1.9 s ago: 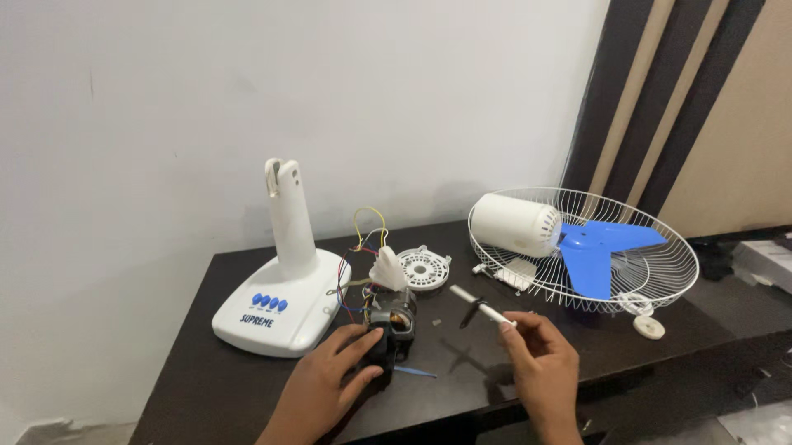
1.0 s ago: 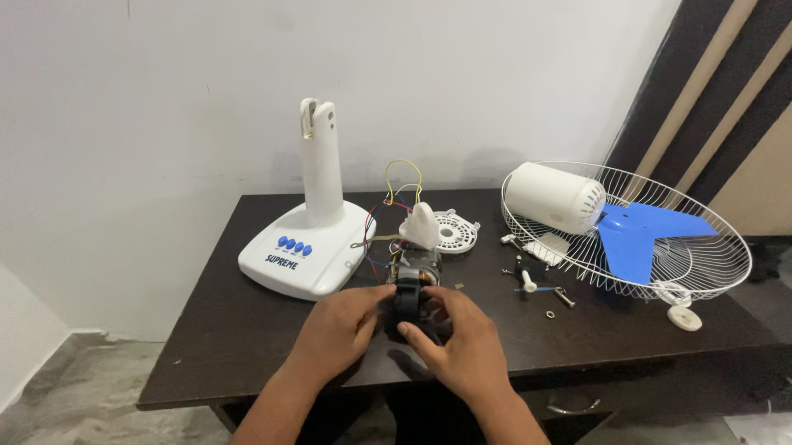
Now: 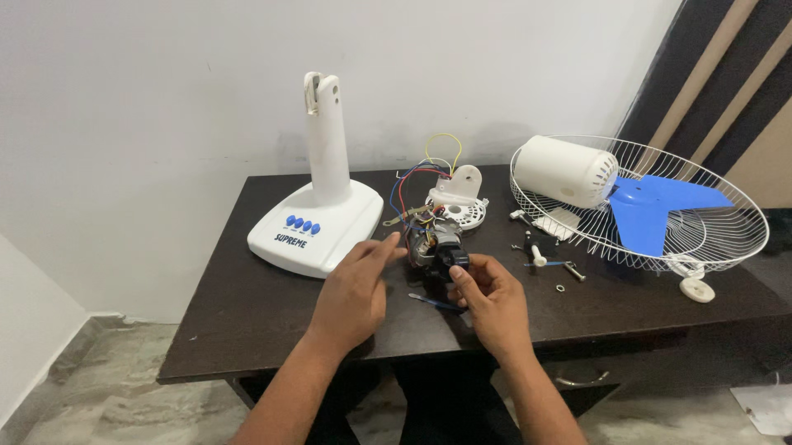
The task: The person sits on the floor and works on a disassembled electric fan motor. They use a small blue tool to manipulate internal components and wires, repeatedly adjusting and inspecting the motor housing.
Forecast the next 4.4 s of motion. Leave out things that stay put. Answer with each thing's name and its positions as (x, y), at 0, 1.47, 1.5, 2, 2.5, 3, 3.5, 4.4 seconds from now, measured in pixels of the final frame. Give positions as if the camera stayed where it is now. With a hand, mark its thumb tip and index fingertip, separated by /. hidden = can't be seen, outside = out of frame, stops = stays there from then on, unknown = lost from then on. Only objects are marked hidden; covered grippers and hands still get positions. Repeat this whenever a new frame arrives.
grey and black fan motor with wires: (437, 250) (440, 237) (440, 235) (442, 241) (442, 245) (439, 247) (441, 242) (429, 233)
left hand: (379, 278)/(396, 232) (415, 256)/(405, 205) (415, 255)/(406, 205) (391, 236)/(388, 225) (402, 255)/(392, 213) (402, 261)/(404, 230) (430, 264)/(408, 213) (431, 311)/(399, 196)
right hand: (454, 270)/(456, 263) (451, 267)/(454, 241) (451, 268)/(453, 241) (451, 288)/(448, 253) (444, 263)/(471, 273) (427, 268)/(468, 267) (432, 278)/(467, 265) (418, 268)/(451, 243)

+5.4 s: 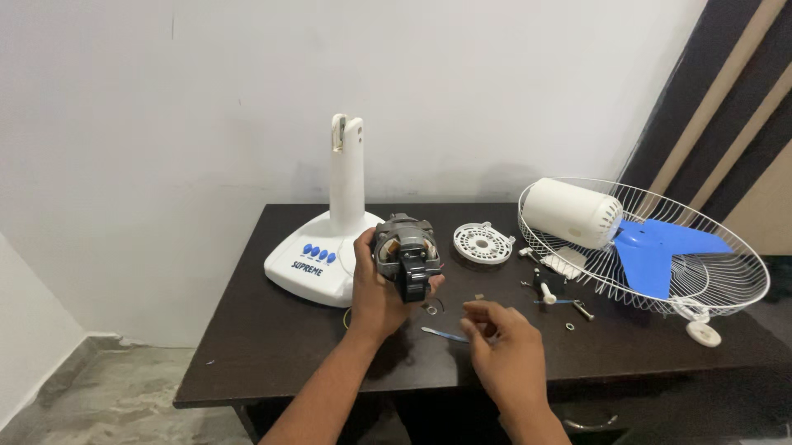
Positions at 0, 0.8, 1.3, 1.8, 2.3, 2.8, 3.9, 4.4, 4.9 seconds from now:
grey and black fan motor with wires: (406, 253) (408, 257) (443, 285) (454, 322) (419, 323) (407, 320) stops
small blue tool: (447, 335) (455, 371) (511, 367) (506, 349) (468, 375) (445, 362) (443, 361) (443, 360) (442, 351)
small metal screw: hidden hidden hidden (480, 332) (442, 337) (431, 331) stops
left hand: (444, 278)/(383, 229) (449, 279)/(388, 237) (466, 314)/(420, 252) (461, 356)/(443, 280) (423, 350)/(420, 281) (407, 347)/(401, 277) stops
right hand: (456, 324)/(466, 303) (485, 392)/(471, 378) (526, 389)/(527, 379) (526, 372)/(512, 364) (485, 400)/(464, 382) (457, 388)/(443, 373) (456, 386)/(442, 373) (457, 384)/(441, 373) (449, 367)/(441, 373)

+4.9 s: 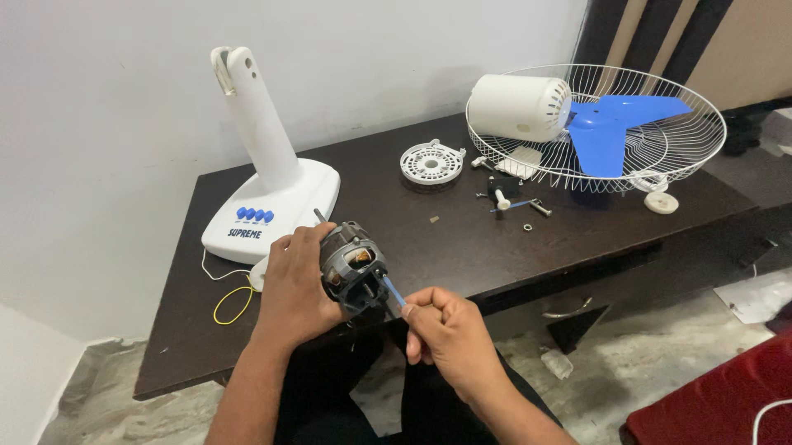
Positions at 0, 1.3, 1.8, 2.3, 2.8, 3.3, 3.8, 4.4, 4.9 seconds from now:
small blue tool: (396, 293) (394, 282) (390, 277) (406, 289) (400, 288) (399, 284) (385, 280) (386, 273) (397, 273)
left hand: (364, 295)/(331, 224) (363, 306)/(338, 224) (384, 325)/(338, 225) (378, 321)/(334, 231) stops
right hand: (408, 307)/(402, 314) (406, 289)/(412, 290) (402, 299)/(403, 290) (407, 290)/(411, 296) (401, 289)/(405, 283) (400, 287)/(407, 284) (401, 286)/(399, 278) (404, 293)/(397, 274) (402, 275)/(401, 255)

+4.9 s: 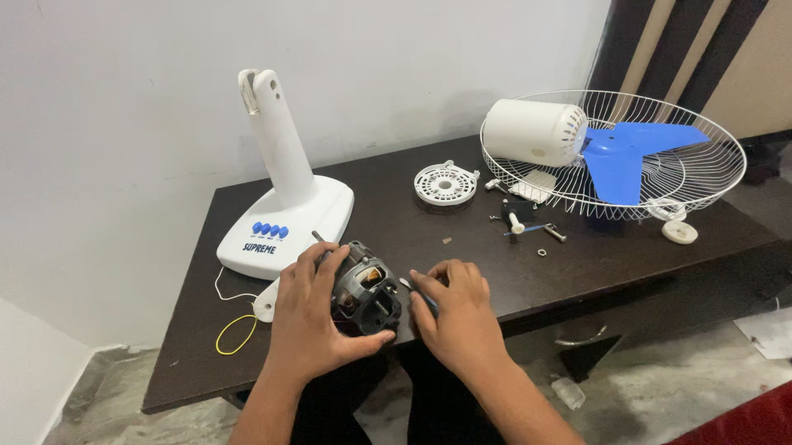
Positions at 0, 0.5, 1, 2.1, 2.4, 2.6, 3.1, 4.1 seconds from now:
small metal screw: (392, 290) (394, 291) (394, 291) (395, 299) (456, 272) (539, 251) (538, 245) (536, 234)
right hand: (415, 294)/(415, 273) (402, 292)/(402, 301) (396, 289)/(400, 303) (401, 296)/(408, 310) (459, 271)/(462, 276) (545, 249)/(552, 251) (504, 342)/(515, 322) outside

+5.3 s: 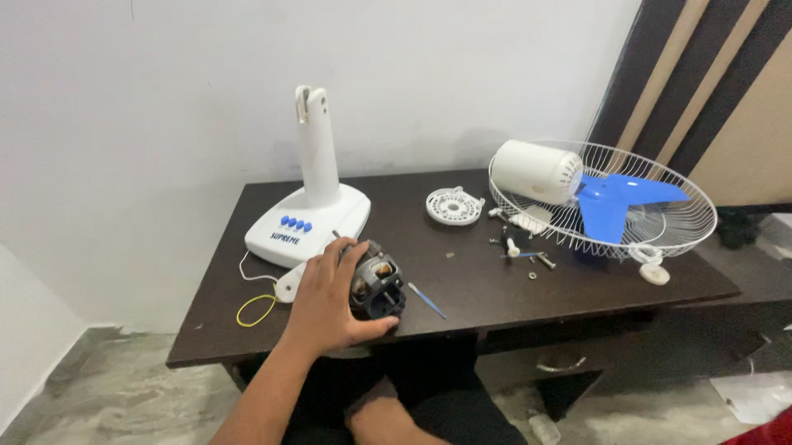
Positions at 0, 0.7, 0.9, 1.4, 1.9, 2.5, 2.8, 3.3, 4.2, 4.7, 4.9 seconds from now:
small blue tool: (427, 300) (427, 300) (427, 300) (428, 310) (418, 318) (412, 319) (410, 319) (406, 318) (410, 312) (414, 311) (417, 317)
left hand: (388, 324)/(363, 246) (389, 327)/(364, 249) (387, 331)/(365, 250) (385, 337)/(365, 253) (388, 341)/(366, 255) stops
right hand: (361, 419)/(352, 407) (396, 400)/(385, 389) (414, 386)/(408, 371) (431, 343)/(436, 316) (438, 334)/(427, 340) (434, 340)/(419, 345) (427, 341)/(416, 347) (416, 348)/(420, 345) (422, 331)/(420, 319) (429, 329)/(424, 310) (428, 326)/(427, 316)

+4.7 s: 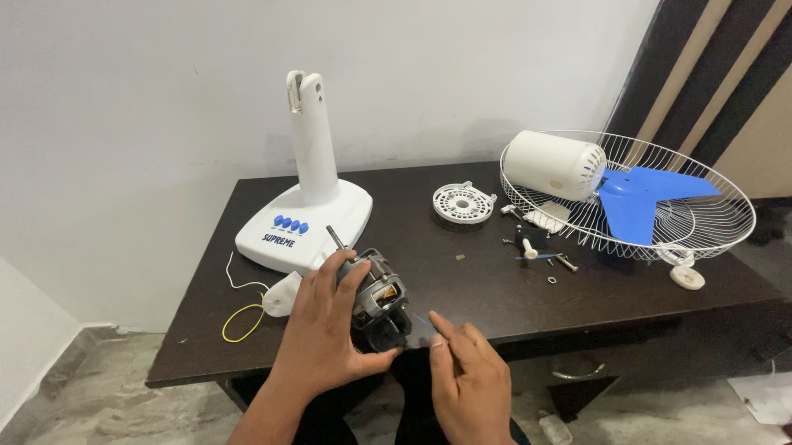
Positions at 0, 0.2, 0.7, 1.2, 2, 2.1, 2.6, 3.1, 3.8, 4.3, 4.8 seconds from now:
small blue tool: (423, 321) (426, 327) (418, 330) (421, 323) (416, 319) (417, 318) (414, 323) stops
right hand: (440, 338)/(434, 316) (439, 334)/(438, 322) (428, 347)/(426, 325) (437, 330)/(420, 325) (429, 326)/(416, 311) (432, 327)/(416, 321) (428, 330)/(418, 330) (416, 336)/(417, 335) (426, 342)/(418, 331) (414, 344)/(419, 341) (426, 346)/(420, 331)

